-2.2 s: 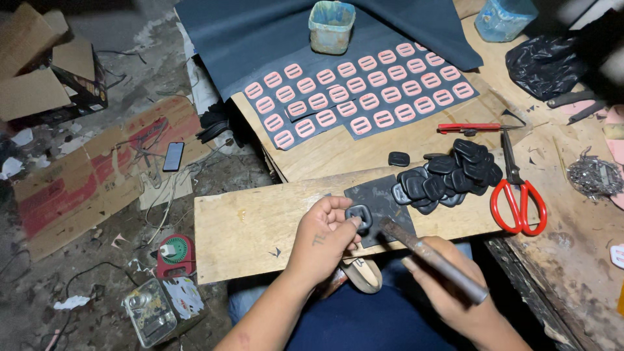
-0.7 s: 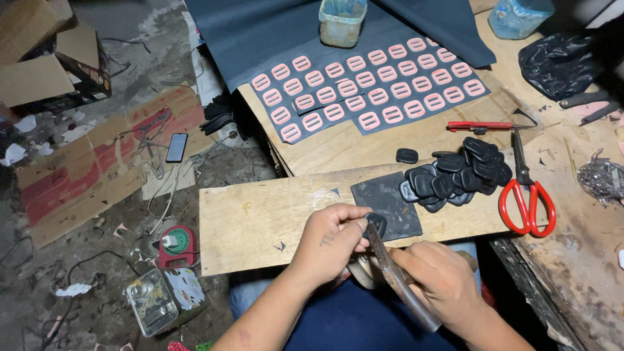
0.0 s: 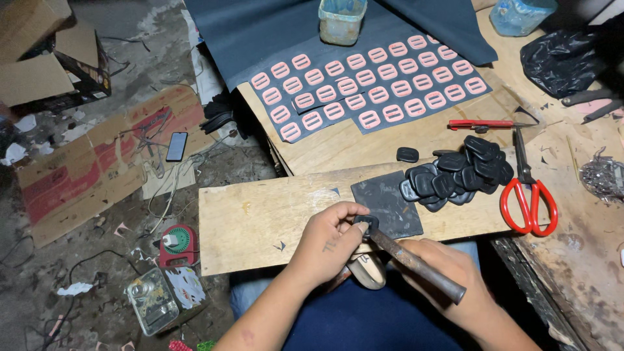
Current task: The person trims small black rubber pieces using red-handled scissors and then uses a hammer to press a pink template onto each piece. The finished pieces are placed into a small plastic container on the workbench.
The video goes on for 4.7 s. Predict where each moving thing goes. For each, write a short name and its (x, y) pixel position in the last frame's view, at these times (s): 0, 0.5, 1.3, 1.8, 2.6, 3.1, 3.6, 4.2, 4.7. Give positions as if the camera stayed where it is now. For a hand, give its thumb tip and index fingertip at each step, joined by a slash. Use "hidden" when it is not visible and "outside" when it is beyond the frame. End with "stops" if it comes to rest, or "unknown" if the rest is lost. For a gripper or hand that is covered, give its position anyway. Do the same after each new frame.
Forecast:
hammer with curved metal head and wooden handle: (417, 265) (404, 273) (400, 275) (411, 251) (401, 248) (394, 248) (401, 251) (389, 237) (388, 234)
small black buckle piece with pink backing: (366, 224) (369, 235) (370, 240) (347, 228) (352, 234) stops
left hand: (363, 229)/(369, 216) (366, 240)/(370, 232) (357, 243)/(369, 232) (340, 243)/(344, 234) (354, 252)/(347, 228) (353, 253)/(348, 225) (355, 250)/(346, 222) (354, 254)/(350, 227) (357, 258)/(359, 246)
right hand: (402, 275)/(400, 249) (396, 274)/(390, 247) (385, 273)/(382, 253) (409, 271)/(415, 242) (389, 261)/(385, 234) (389, 263)/(380, 233) (398, 267)/(392, 241) (381, 247)/(373, 223) (377, 245)/(370, 217)

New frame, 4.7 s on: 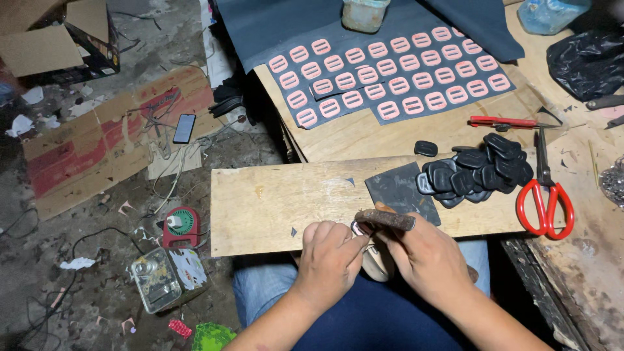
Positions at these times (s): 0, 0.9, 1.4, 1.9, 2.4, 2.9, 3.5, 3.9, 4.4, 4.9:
hammer with curved metal head and wooden handle: (395, 230) (454, 270) (421, 274) (431, 278) (457, 240) (436, 228) (460, 228) (465, 229) (429, 240) (452, 238)
small black buckle piece with pink backing: (359, 228) (364, 224) (379, 230) (386, 233) (405, 216) (401, 216) (403, 216) (404, 218) (387, 216) (383, 206)
left hand: (362, 251)/(366, 240) (356, 223)/(358, 211) (369, 227)/(374, 222) (373, 234)/(381, 226) (395, 244)/(403, 228) (398, 249)/(403, 229) (401, 248)/(402, 230) (401, 235)/(400, 222) (390, 235)/(384, 208) (382, 213)/(379, 207)
right hand: (383, 240)/(379, 213) (420, 271)/(420, 256) (402, 287)/(398, 260) (420, 284)/(414, 264) (441, 251)/(447, 231) (420, 235)/(422, 212) (432, 229)/(436, 205) (443, 233)/(452, 206) (416, 252)/(419, 219) (434, 245)/(439, 219)

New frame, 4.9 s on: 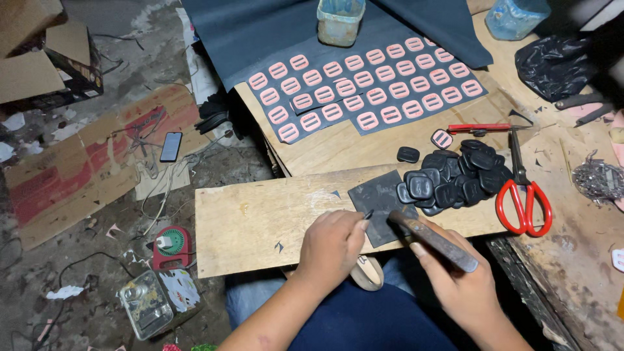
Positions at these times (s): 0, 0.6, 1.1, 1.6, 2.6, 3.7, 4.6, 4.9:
hammer with curved metal head and wooden handle: (437, 244) (498, 217) (535, 218) stops
small black buckle piece with pink backing: (367, 216) (362, 219) (364, 221) (364, 228) (355, 207) (336, 196) (338, 155) (367, 78)
translucent blue plastic container: (516, 18) (516, 18) (516, 18) (516, 18) (516, 18) outside (375, 71) (374, 70)
left hand: (366, 224)/(363, 217) (348, 220)/(354, 214) (352, 224)/(356, 213) (351, 227)/(355, 219) (344, 207)/(347, 201) (328, 181)/(327, 178) (328, 158)/(331, 151) (356, 80)/(353, 77)
right hand: (419, 252)/(422, 225) (490, 231)/(507, 210) (523, 221)/(542, 213) (512, 215)/(523, 204) (470, 306)/(442, 271) (479, 36)/(492, 18) (388, 126)/(385, 105) (401, 158)/(404, 127)

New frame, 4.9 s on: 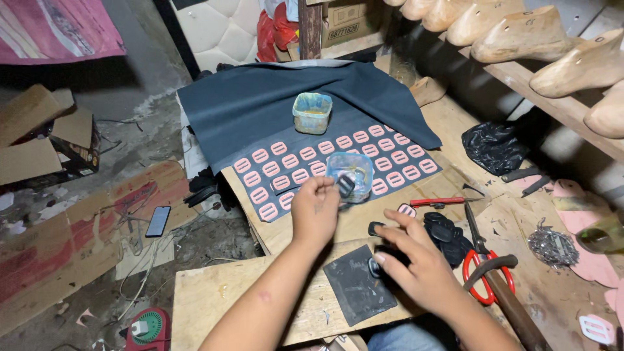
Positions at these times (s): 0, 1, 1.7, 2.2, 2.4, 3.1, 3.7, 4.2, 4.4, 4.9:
hammer with curved metal head and wooden handle: (505, 295) (505, 295) (505, 295) (505, 295) (505, 295) (505, 295) (505, 295) (505, 295) (505, 295) (490, 303)
small black buckle piece with pink backing: hidden (372, 288) (342, 302) (345, 309) (345, 309) (351, 307) (341, 305) (346, 310) (347, 310) (338, 291)
left hand: (336, 187)/(334, 184) (364, 290)/(364, 279) (340, 312)/(337, 292) (346, 318)/(341, 292) (345, 317)/(341, 296) (344, 314)/(351, 315) (337, 311)/(337, 290) (347, 320)/(344, 299) (344, 314)/(345, 298) (336, 312)/(336, 297)
right hand: (379, 260)/(379, 232) (385, 293)/(381, 276) (355, 313)/(352, 297) (361, 320)/(355, 307) (362, 313)/(357, 308) (365, 306)/(359, 296) (356, 318)/(354, 307) (362, 322)/(358, 317) (358, 315)/(357, 318) (491, 294)/(517, 285)

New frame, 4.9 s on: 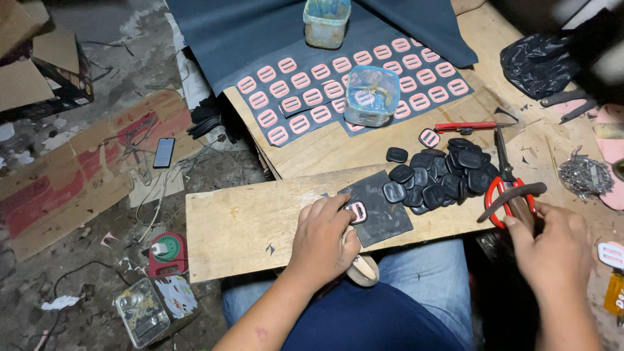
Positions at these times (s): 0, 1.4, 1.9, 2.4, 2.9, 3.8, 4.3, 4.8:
hammer with curved metal head and wooden handle: (525, 222) (383, 247) (397, 255) (378, 252) (426, 239) (394, 284) stops
small black buckle piece with pink backing: (355, 213) (343, 239) (345, 240) (342, 237) (337, 230) (357, 246) (350, 239) (351, 241)
left hand: (352, 232)/(353, 218) (343, 255)/(338, 248) (344, 256)/(340, 225) (343, 255)/(325, 203) (330, 234)/(331, 224) (346, 250)/(353, 238) (339, 238)/(347, 225) (340, 244)/(350, 230)
right hand: (509, 220)/(539, 212) (372, 257)/(366, 228) (388, 267)/(380, 244) (365, 263)/(356, 240) (423, 251)/(428, 224) (379, 294)/(371, 274) (374, 291)/(366, 269) (379, 289)/(371, 271)

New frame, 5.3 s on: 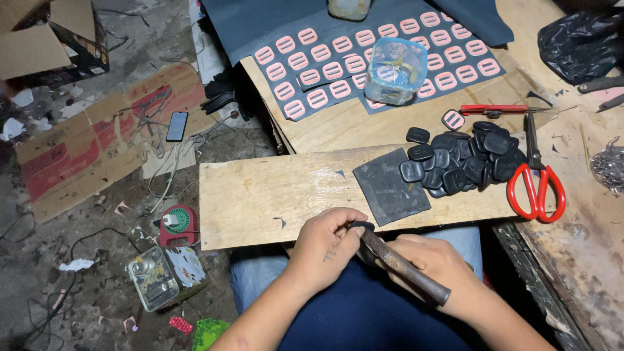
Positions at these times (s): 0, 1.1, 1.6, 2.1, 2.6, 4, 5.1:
hammer with curved metal head and wooden handle: (409, 265) (405, 267) (420, 242) (396, 227) (410, 239) (388, 218) (452, 210)
small black buckle piece with pink backing: (361, 228) (372, 233) (353, 214) (352, 220) (354, 219) (352, 219) (346, 209)
left hand: (362, 231)/(364, 222) (358, 241)/(371, 230) (342, 229)/(347, 216) (351, 236)/(347, 215) (353, 235)/(346, 213) (357, 235)/(353, 226) (340, 207)/(342, 199)
right hand: (387, 275)/(384, 260) (385, 269)/(383, 252) (406, 246)/(414, 230) (382, 239)/(379, 209) (400, 254)/(395, 227) (376, 229)/(370, 199) (426, 231)/(430, 206)

